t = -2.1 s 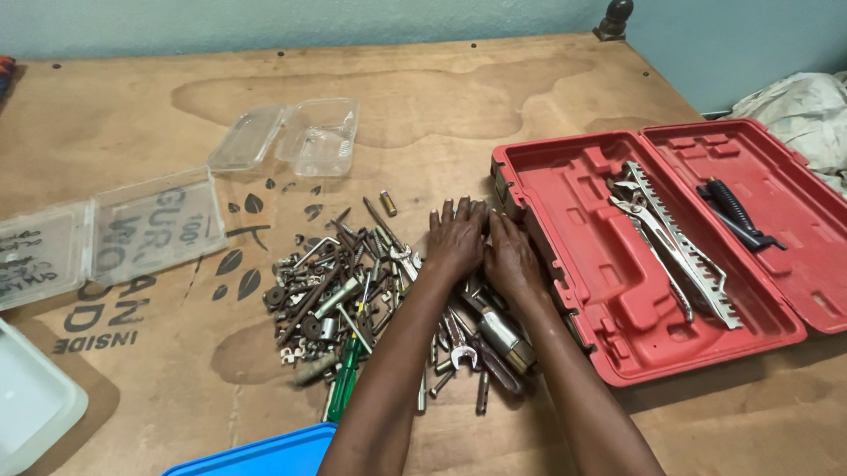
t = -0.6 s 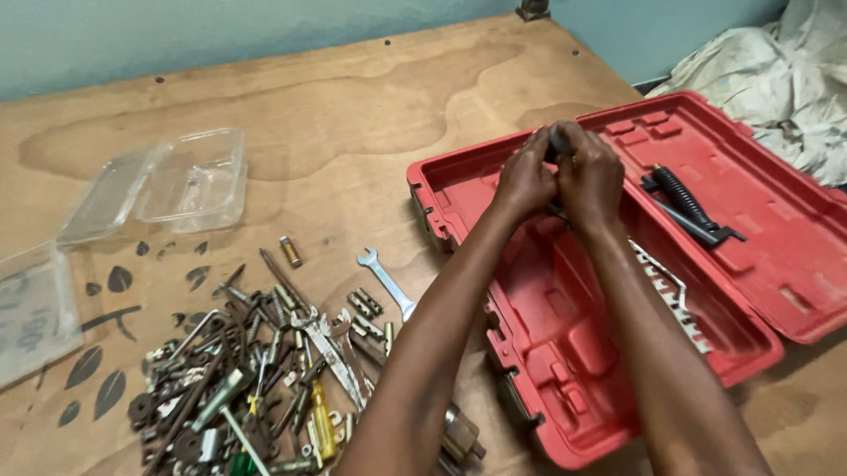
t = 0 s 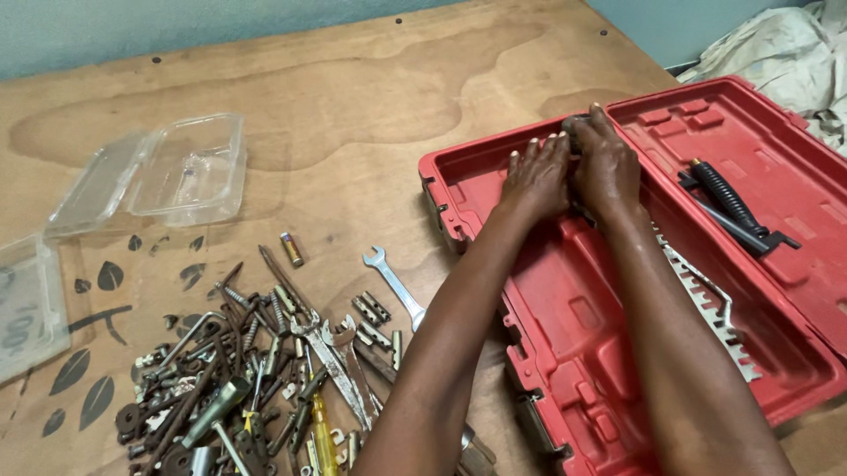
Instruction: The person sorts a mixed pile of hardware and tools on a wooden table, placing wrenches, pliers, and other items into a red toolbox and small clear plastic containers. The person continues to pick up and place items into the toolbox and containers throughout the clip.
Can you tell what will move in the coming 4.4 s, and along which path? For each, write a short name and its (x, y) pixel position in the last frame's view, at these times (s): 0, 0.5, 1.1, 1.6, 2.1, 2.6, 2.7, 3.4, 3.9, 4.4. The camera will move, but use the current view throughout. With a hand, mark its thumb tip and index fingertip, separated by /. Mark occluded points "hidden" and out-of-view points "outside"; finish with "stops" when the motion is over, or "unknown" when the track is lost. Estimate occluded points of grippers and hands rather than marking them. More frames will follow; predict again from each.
dark grey metal block: (577, 127) (579, 148) stops
metal cylinder tool with rod: (474, 450) (474, 450) (474, 450) (440, 434) (405, 418) (405, 393) (446, 376) (649, 291) (654, 295) (666, 335)
left hand: (564, 187)/(562, 131) (523, 204)/(520, 146) (415, 341)/(416, 290) (403, 424)/(412, 373) (392, 411)/(390, 362) (420, 381)/(406, 317) (454, 373)/(451, 314) (650, 327)/(640, 281) (652, 323)/(643, 285) (606, 345)/(597, 299)
right hand: (584, 155)/(575, 122) (538, 194)/(527, 160) (431, 348)/(417, 316) (417, 436)/(420, 394) (433, 429)/(416, 381) (452, 404)/(449, 359) (485, 384)/(484, 338) (661, 322)/(665, 280) (656, 321)/(673, 284) (619, 343)/(621, 316)

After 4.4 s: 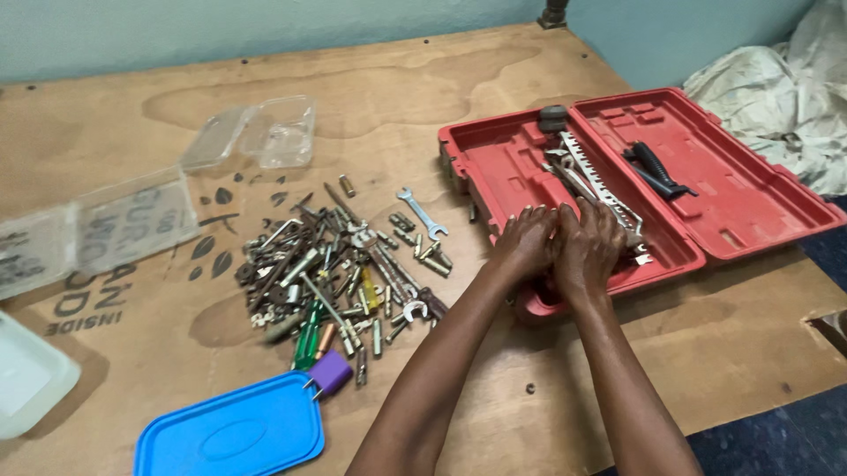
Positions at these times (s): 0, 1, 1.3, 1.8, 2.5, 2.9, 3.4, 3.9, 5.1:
metal cylinder tool with rod: (582, 201) (600, 226) stops
dull steel open-end wrench: (397, 275) hidden hidden (375, 275) (373, 246) (436, 210) (580, 190) (597, 196) (596, 201)
left hand: (559, 236)/(556, 210) (399, 279)/(401, 249) (384, 291)/(379, 256) (389, 291)/(370, 262) (390, 274)/(384, 245) (452, 227)/(454, 206) (571, 218)/(565, 178) (606, 238)/(611, 204) (600, 230)/(599, 202)
right hand: (563, 224)/(564, 206) (415, 279)/(407, 261) (400, 293)/(396, 271) (407, 286)/(405, 275) (409, 267)/(413, 267) (465, 241)/(460, 215) (596, 223)/(592, 200) (621, 217)/(621, 204) (620, 216)/(622, 201)

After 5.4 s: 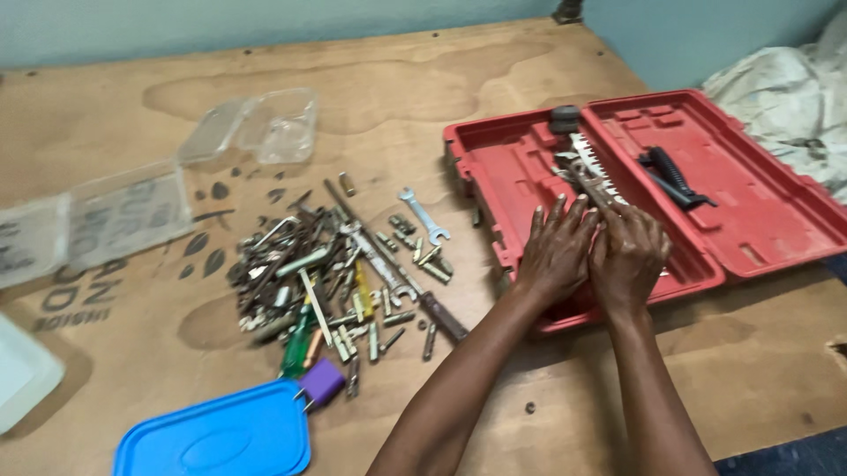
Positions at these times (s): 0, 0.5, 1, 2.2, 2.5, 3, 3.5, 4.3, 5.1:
long brown-handled screwdriver: (401, 268) (401, 268) (392, 257) (405, 239) (486, 199) (618, 210) (630, 208) (650, 219) (639, 214)
left hand: (591, 244)/(596, 209) (493, 262)/(493, 228) (425, 291)/(419, 267) (439, 277)/(413, 246) (508, 253)/(490, 215) (635, 267)/(628, 237) (637, 265)/(623, 236) (644, 267)/(623, 237) (568, 264)/(551, 230)
right hand: (603, 227)/(605, 208) (504, 254)/(499, 233) (431, 297)/(431, 281) (440, 304)/(442, 285) (511, 283)/(515, 252) (638, 269)/(641, 242) (657, 250)/(657, 230) (695, 244)/(717, 230) (558, 261)/(562, 239)

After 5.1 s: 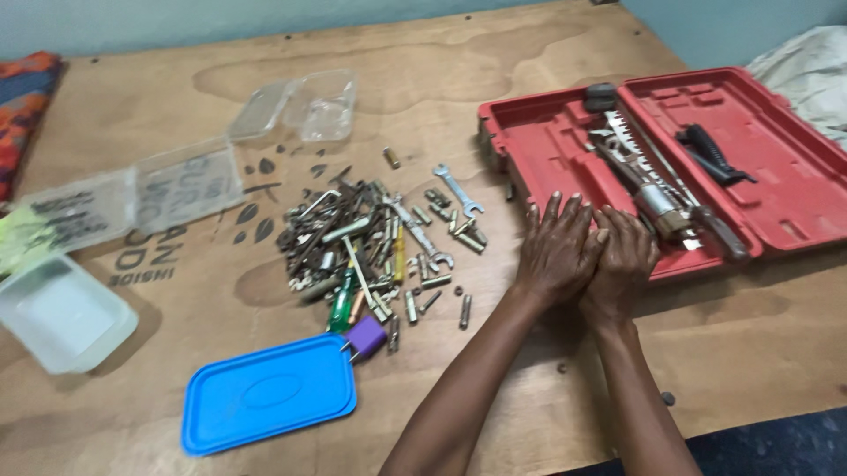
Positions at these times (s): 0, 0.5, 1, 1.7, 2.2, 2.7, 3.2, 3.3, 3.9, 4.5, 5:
T-handle socket wrench: (348, 242) (348, 242) (348, 242) (347, 237) (349, 230) (407, 195) (548, 171) (579, 168) (638, 154) (627, 160) (634, 161)
left hand: (603, 234)/(585, 203) (481, 248)/(468, 222) (420, 261)/(396, 232) (369, 245)/(359, 227) (376, 244)/(367, 225) (435, 230)/(427, 206) (563, 226)/(569, 193) (591, 224)/(604, 188) (642, 226)/(651, 181) (633, 227)/(639, 187) (638, 216)/(633, 182)
right hand: (594, 230)/(598, 209) (479, 250)/(476, 230) (441, 272)/(440, 252) (381, 292)/(386, 250) (400, 263)/(391, 255) (451, 247)/(436, 234) (581, 225)/(581, 212) (614, 221)/(610, 213) (669, 188)/(671, 187) (658, 199)/(661, 185) (661, 212)/(683, 188)

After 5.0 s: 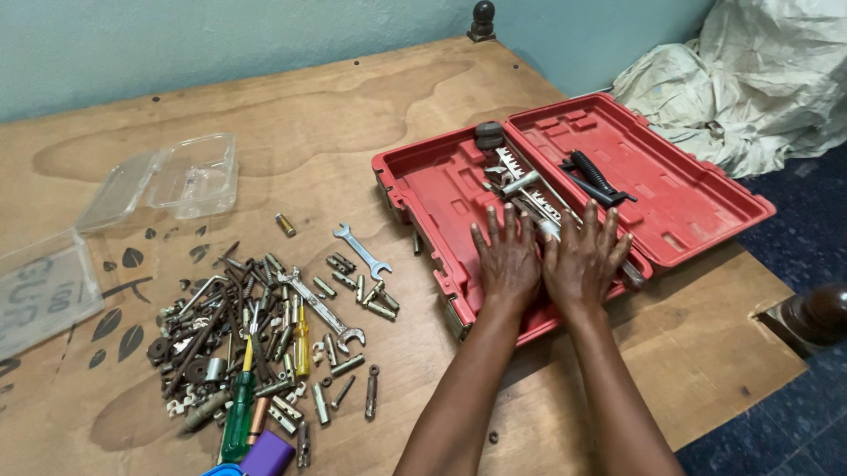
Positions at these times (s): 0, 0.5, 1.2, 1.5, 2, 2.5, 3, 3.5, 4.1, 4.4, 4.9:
green-handled screwdriver: (245, 379) (245, 379) (245, 379) (245, 379) (245, 379) (243, 366) (235, 357) (255, 320) (419, 258) (507, 235) (565, 217)
left hand: (534, 243)/(524, 210) (509, 253)/(491, 213) (382, 313)/(356, 277) (330, 335)/(299, 301) (249, 372)/(232, 343) (245, 377)/(243, 360) (236, 358)/(232, 349) (268, 316)/(261, 293) (424, 276)/(403, 231) (500, 271)/(486, 222) (553, 250)/(553, 207)
right hand: (553, 239)/(567, 212) (520, 256)/(543, 223) (388, 313)/(397, 271) (336, 338)/(344, 299) (276, 381)/(262, 356) (274, 383)/(278, 370) (262, 381)/(258, 351) (272, 370)/(258, 325) (442, 302)/(437, 260) (519, 274)/(525, 238) (575, 249)/(579, 218)

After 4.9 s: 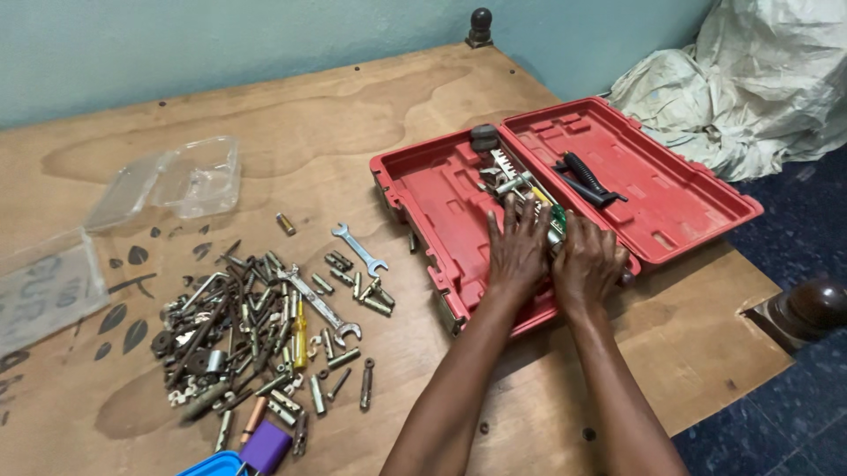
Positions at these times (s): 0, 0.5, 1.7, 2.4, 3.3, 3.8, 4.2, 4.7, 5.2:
green-handled screwdriver: (557, 212) (555, 217) (542, 231) stops
shiny double open-end wrench: (320, 304) (320, 304) (320, 304) (320, 304) (320, 304) (320, 304) (320, 304) (299, 286) (299, 287)
left hand: (546, 244)/(546, 202) (537, 249)/(546, 215) (480, 273)/(479, 230) (355, 331)/(348, 285) (217, 381)/(203, 337) (218, 382)/(210, 350) (264, 343)/(253, 308) (308, 330)/(306, 294) (318, 317)/(310, 284)
right hand: (567, 242)/(571, 212) (568, 239)/(573, 214) (488, 265)/(490, 234) (363, 324)/(359, 295) (244, 373)/(223, 337) (250, 381)/(233, 349) (302, 344)/(280, 303) (335, 316)/(328, 296) (329, 303)/(318, 280)

